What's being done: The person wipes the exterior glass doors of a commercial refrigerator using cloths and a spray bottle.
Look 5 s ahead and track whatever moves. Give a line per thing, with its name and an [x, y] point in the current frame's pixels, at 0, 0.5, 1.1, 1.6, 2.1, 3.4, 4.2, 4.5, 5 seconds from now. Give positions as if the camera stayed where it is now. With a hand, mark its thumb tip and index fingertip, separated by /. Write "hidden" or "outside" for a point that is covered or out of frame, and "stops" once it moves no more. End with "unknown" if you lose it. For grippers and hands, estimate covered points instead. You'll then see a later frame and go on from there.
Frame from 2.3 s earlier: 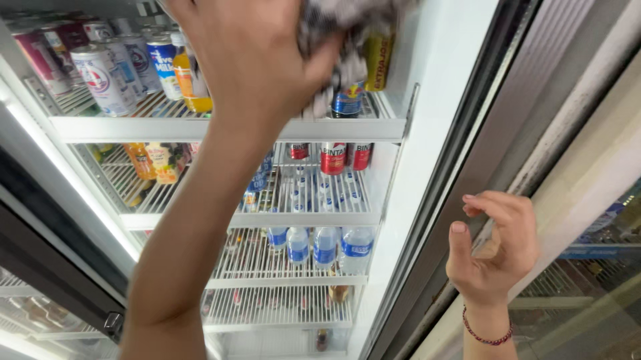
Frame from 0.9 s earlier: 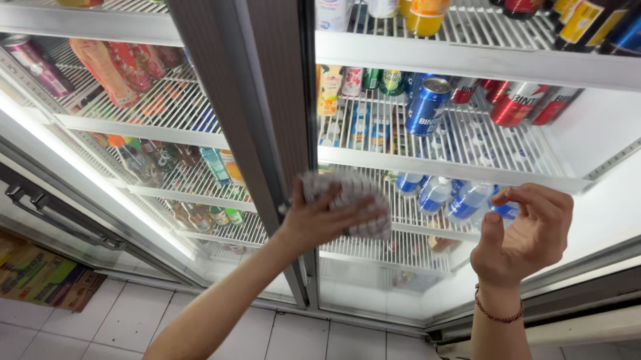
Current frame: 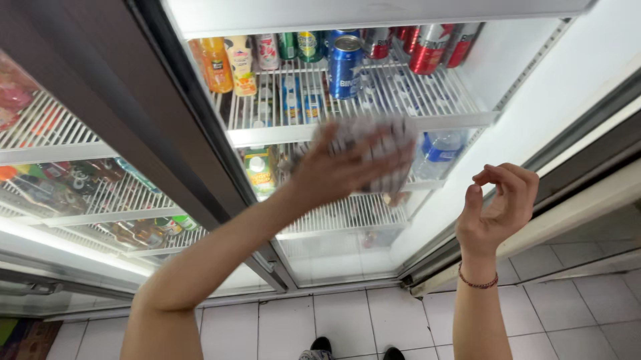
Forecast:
white checkered cloth: [366, 153] [459, 203] [542, 196] [528, 118] [352, 234] [300, 215] [315, 200] [412, 236] [442, 203]
left hand: [382, 165]/[408, 157] [463, 199]/[512, 203] [550, 211]/[588, 205] [549, 144]/[543, 109] [371, 237]/[365, 218] [330, 232]/[313, 212] [338, 208]/[338, 191] [418, 241]/[442, 244] [441, 218]/[462, 220]
right hand: [476, 180]/[483, 171] [609, 198]/[616, 189] [636, 213]/outside [547, 215]/[551, 206] [471, 216]/[470, 205] [427, 237]/[425, 227] [439, 259]/[441, 254] [443, 264]/[446, 260] [446, 267]/[448, 262]

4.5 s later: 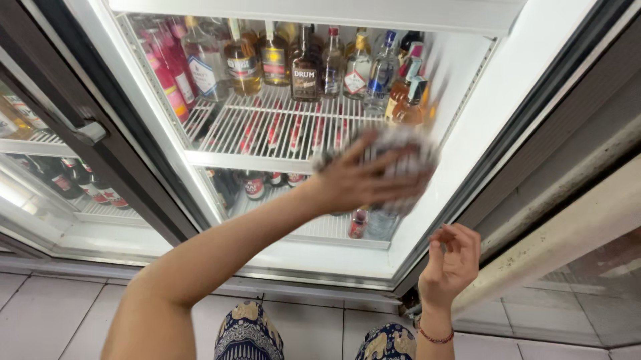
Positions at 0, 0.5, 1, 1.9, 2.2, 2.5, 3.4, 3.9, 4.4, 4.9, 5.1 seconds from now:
white checkered cloth: [386, 168] [448, 120] [490, 97] [344, 120] [281, 251] [268, 127] [176, 170] [222, 202] [211, 240] [282, 236] [294, 244]
left hand: [396, 184]/[436, 179] [444, 161]/[480, 142] [471, 113]/[462, 91] [331, 135]/[346, 112] [292, 257]/[313, 254] [270, 156]/[267, 122] [207, 193]/[183, 169] [248, 211]/[237, 192] [218, 243]/[237, 247] [285, 240]/[303, 243] [293, 258]/[313, 255]
right hand: [437, 237]/[443, 228] [441, 250]/[446, 241] [453, 259]/[455, 252] [363, 259]/[364, 251] [344, 260]/[345, 250] [309, 246]/[308, 237] [234, 209]/[228, 199] [260, 225]/[257, 217] [291, 245]/[290, 236] [317, 251]/[317, 242] [334, 260]/[335, 250]

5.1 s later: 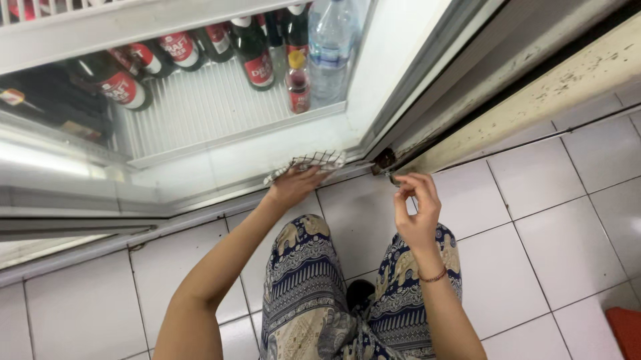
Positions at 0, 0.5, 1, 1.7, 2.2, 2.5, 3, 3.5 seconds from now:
white checkered cloth: [306, 165] [339, 175] [507, 275] outside outside outside outside outside
left hand: [311, 182]/[336, 171] [338, 191]/[350, 181] [460, 296]/[529, 261] outside outside unknown
right hand: [399, 193]/[398, 180] [426, 199]/[427, 187] [546, 277]/[559, 249] outside outside unknown

